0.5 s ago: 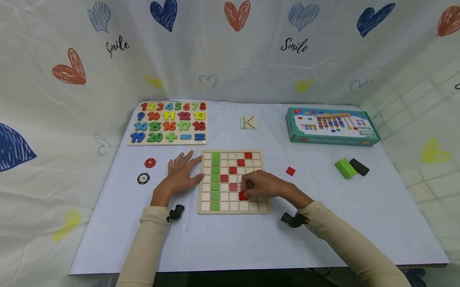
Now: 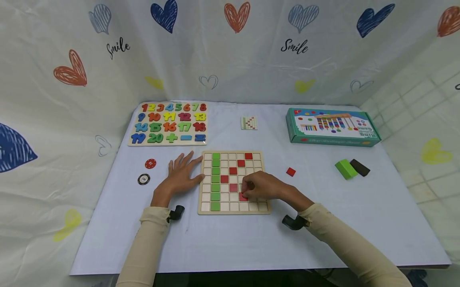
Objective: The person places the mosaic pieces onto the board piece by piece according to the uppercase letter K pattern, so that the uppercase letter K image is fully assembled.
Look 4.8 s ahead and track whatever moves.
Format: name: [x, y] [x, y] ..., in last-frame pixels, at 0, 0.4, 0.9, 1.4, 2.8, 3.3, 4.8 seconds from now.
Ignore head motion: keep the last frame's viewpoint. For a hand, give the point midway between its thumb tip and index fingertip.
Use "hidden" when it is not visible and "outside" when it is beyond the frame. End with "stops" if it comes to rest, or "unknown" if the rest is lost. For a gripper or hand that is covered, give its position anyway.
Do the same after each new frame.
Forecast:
red square mosaic tile: [290, 171] [290, 171] [290, 171] [290, 171] [291, 170] [261, 183] [254, 208]
right hand: [250, 196] [249, 196] [263, 183] [297, 172] [298, 170] [269, 182] [260, 204]

